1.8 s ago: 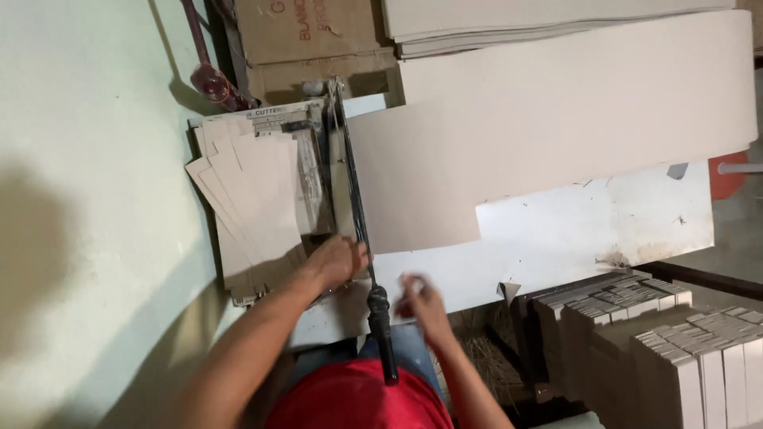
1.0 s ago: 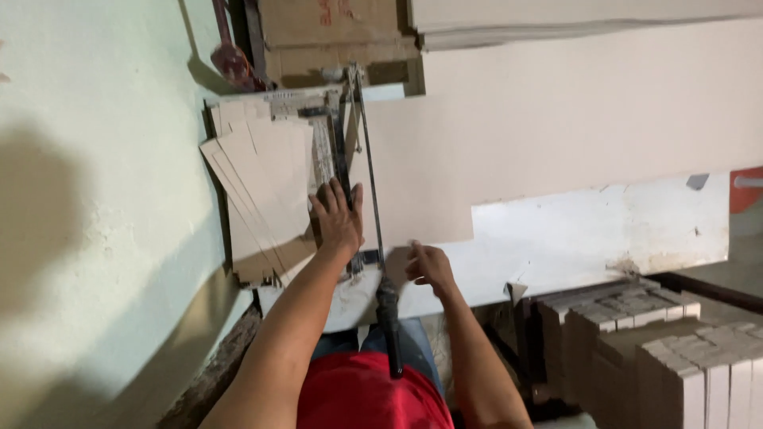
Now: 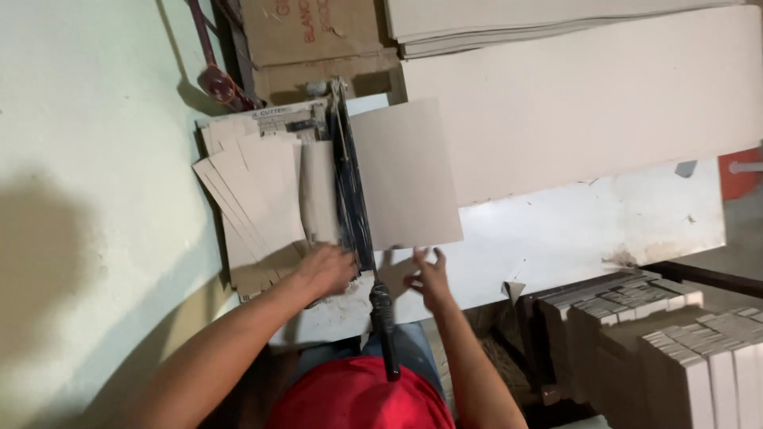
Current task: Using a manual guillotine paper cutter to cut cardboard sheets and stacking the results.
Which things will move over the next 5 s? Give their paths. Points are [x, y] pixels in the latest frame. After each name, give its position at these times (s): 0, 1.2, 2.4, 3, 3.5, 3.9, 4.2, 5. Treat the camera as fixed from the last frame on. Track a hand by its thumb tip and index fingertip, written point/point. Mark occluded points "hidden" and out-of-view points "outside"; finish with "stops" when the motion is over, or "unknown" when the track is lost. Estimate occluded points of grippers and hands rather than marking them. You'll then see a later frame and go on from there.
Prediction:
guillotine cutter blade arm with black handle: [377, 280] [373, 252] [377, 279] [373, 253] [376, 279] stops
cardboard sheet: [407, 174] [394, 170] [376, 178] [385, 177] [384, 172] [394, 194] [389, 197] [367, 187]
narrow cardboard strip: hidden hidden hidden [344, 164] [310, 189] hidden hidden hidden
left hand: [348, 270]/[347, 270] [353, 242]/[342, 186] [352, 243]/[343, 191] [355, 246]/[344, 192] [338, 276]/[335, 283] [316, 265]/[332, 257] [336, 247]/[340, 238] [351, 239]/[342, 190]
right hand: [417, 245]/[432, 247] [380, 306]/[387, 270] [395, 237]/[390, 253] [373, 299]/[382, 273] [406, 237]/[432, 224] [423, 255]/[421, 244] [414, 258]/[416, 243] [379, 281]/[396, 242]

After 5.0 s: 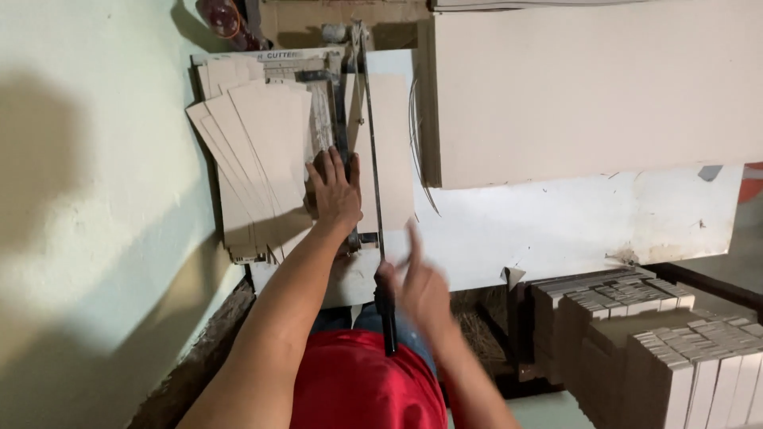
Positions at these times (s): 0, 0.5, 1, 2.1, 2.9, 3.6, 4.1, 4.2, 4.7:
guillotine cutter blade arm with black handle: [383, 260] [380, 241] [384, 255] [384, 255] [384, 255] [378, 239] [380, 230] [380, 241] [381, 252]
cardboard sheet: [381, 155] [396, 150] [396, 142] [396, 146] [370, 146] [377, 149] [387, 148] stops
narrow cardboard strip: hidden [357, 127] [297, 167] [292, 164] [292, 164] hidden hidden hidden hidden
narrow cardboard strip: hidden hidden hidden hidden hidden hidden [358, 133] [356, 131] [297, 178]
left hand: [358, 210]/[353, 156] [364, 212]/[365, 160] [336, 258]/[338, 260] [321, 240]/[333, 231] [363, 209]/[358, 159] [357, 211]/[355, 151] [358, 208]/[353, 154] [357, 208]/[358, 160] [342, 277]/[333, 275]
right hand: [388, 262]/[409, 221] [370, 296]/[391, 256] [383, 221]/[421, 194] [395, 211]/[422, 193] [387, 199]/[395, 185] [373, 287]/[388, 250] [375, 281]/[389, 246] [368, 293]/[394, 250] [383, 218]/[406, 206]

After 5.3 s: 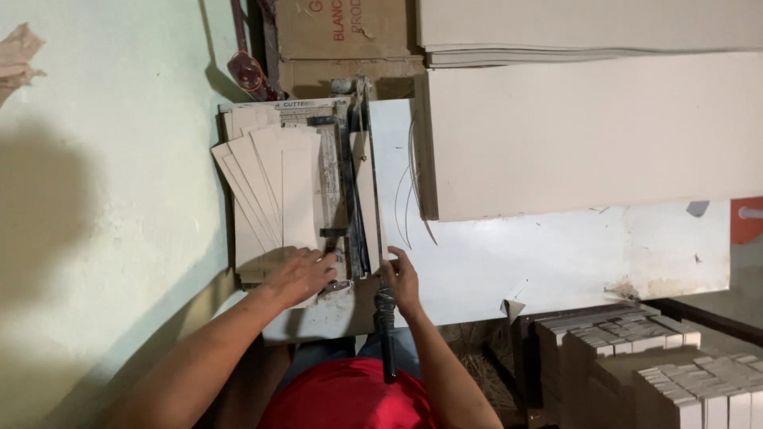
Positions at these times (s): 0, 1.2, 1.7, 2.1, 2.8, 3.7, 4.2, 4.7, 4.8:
cardboard sheet: [367, 200] [363, 187] [361, 180] [367, 198] [266, 234] hidden hidden hidden hidden
thin cardboard trimmings: [409, 188] [409, 188] [409, 188] [409, 188] [409, 188] [396, 176] [402, 232] [500, 405] [502, 404]
left hand: [324, 268]/[314, 277] [354, 238]/[353, 189] [356, 231]/[355, 188] [370, 236]/[371, 245] [243, 225]/[237, 220] unknown
right hand: [387, 260]/[389, 247] [368, 310]/[396, 274] [368, 316]/[387, 285] [372, 338]/[391, 291] [430, 329]/[442, 305] [399, 238]/[410, 224] [442, 286]/[439, 280] outside outside

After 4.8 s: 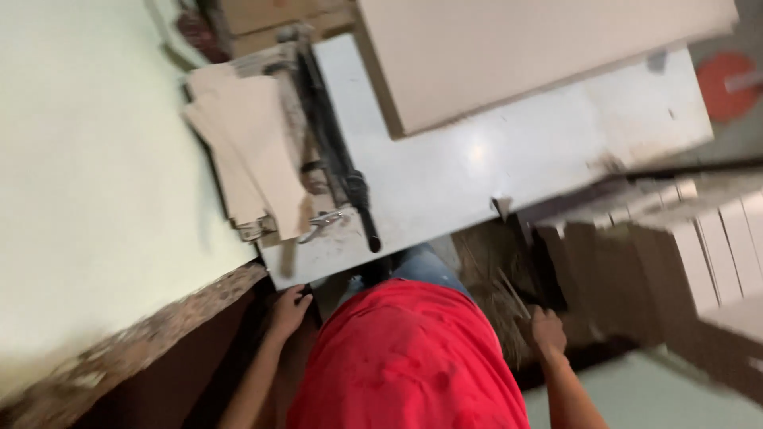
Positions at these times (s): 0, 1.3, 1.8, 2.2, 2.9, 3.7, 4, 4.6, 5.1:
stack of cardboard strips: [248, 155] [255, 160] [256, 157] [261, 158] [256, 152] [252, 150] [266, 143] [250, 120] [219, 138]
left hand: [310, 294]/[304, 285] [271, 195]/[241, 191] [266, 175]/[233, 178] [256, 170]/[246, 176] [230, 159]/[220, 139] [230, 161]/[231, 135] [233, 161]/[224, 126] [175, 131]/[189, 144] [192, 102]/[188, 138]
right hand: [539, 312]/[535, 314] [263, 177]/[287, 166] [272, 180]/[292, 169] [251, 171]/[273, 165] [257, 143]/[276, 146] [222, 135]/[273, 144] [232, 127]/[268, 126] [201, 103]/[245, 113] [195, 121]/[228, 125]

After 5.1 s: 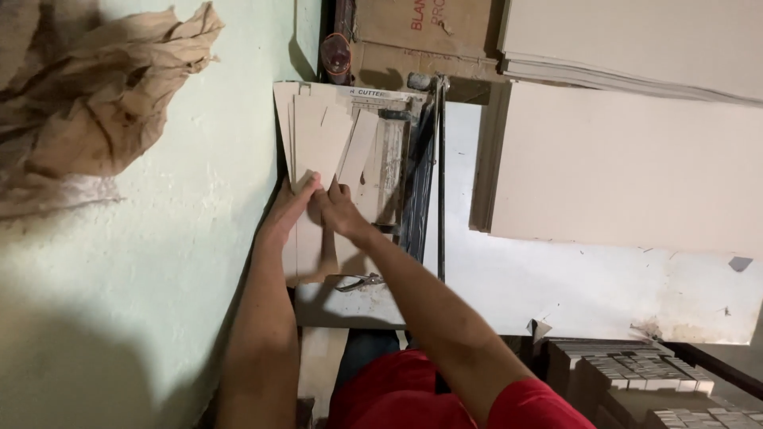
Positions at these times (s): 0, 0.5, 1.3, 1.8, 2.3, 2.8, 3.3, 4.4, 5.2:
stack of cardboard strips: [315, 179] [310, 178] [312, 177] [312, 184] [314, 192] [321, 230] [329, 262] [522, 347] [549, 289]
left hand: [325, 172]/[289, 179] [330, 160]/[291, 166] [323, 167]/[288, 173] [323, 169]/[286, 174] [309, 172]/[289, 178] [316, 217]/[315, 220] [308, 295]/[339, 287] [462, 362]/[456, 306] [534, 315]/[565, 278]
right hand: [314, 182]/[333, 175] [340, 190]/[365, 177] [342, 188]/[365, 176] [369, 179]/[379, 162] [320, 189]/[335, 174] [326, 213]/[345, 220] [327, 264]/[349, 256] outside [581, 339]/[590, 325]

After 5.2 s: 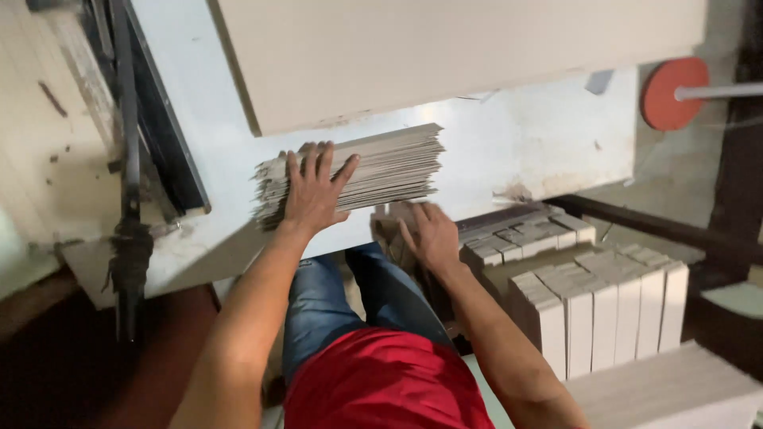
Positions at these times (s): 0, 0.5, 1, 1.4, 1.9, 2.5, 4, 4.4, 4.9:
stack of cardboard strips: [351, 176] [352, 172] [353, 173] [350, 165] [355, 170] [361, 162] [411, 216] [417, 210] [385, 207]
left hand: [347, 212]/[359, 157] [341, 212]/[354, 155] [338, 210]/[349, 151] [354, 209]/[355, 154] [354, 210]/[362, 157] [375, 202]/[376, 141] [391, 273]/[380, 167] [401, 260]/[391, 151] [406, 256]/[390, 156]
right hand: [398, 224]/[407, 205] [354, 211]/[358, 162] [377, 198]/[365, 139] [356, 202]/[357, 141] [373, 192]/[382, 142] [444, 177]/[462, 170] [422, 252]/[417, 199] [504, 172]/[473, 119] [333, 235]/[368, 139]

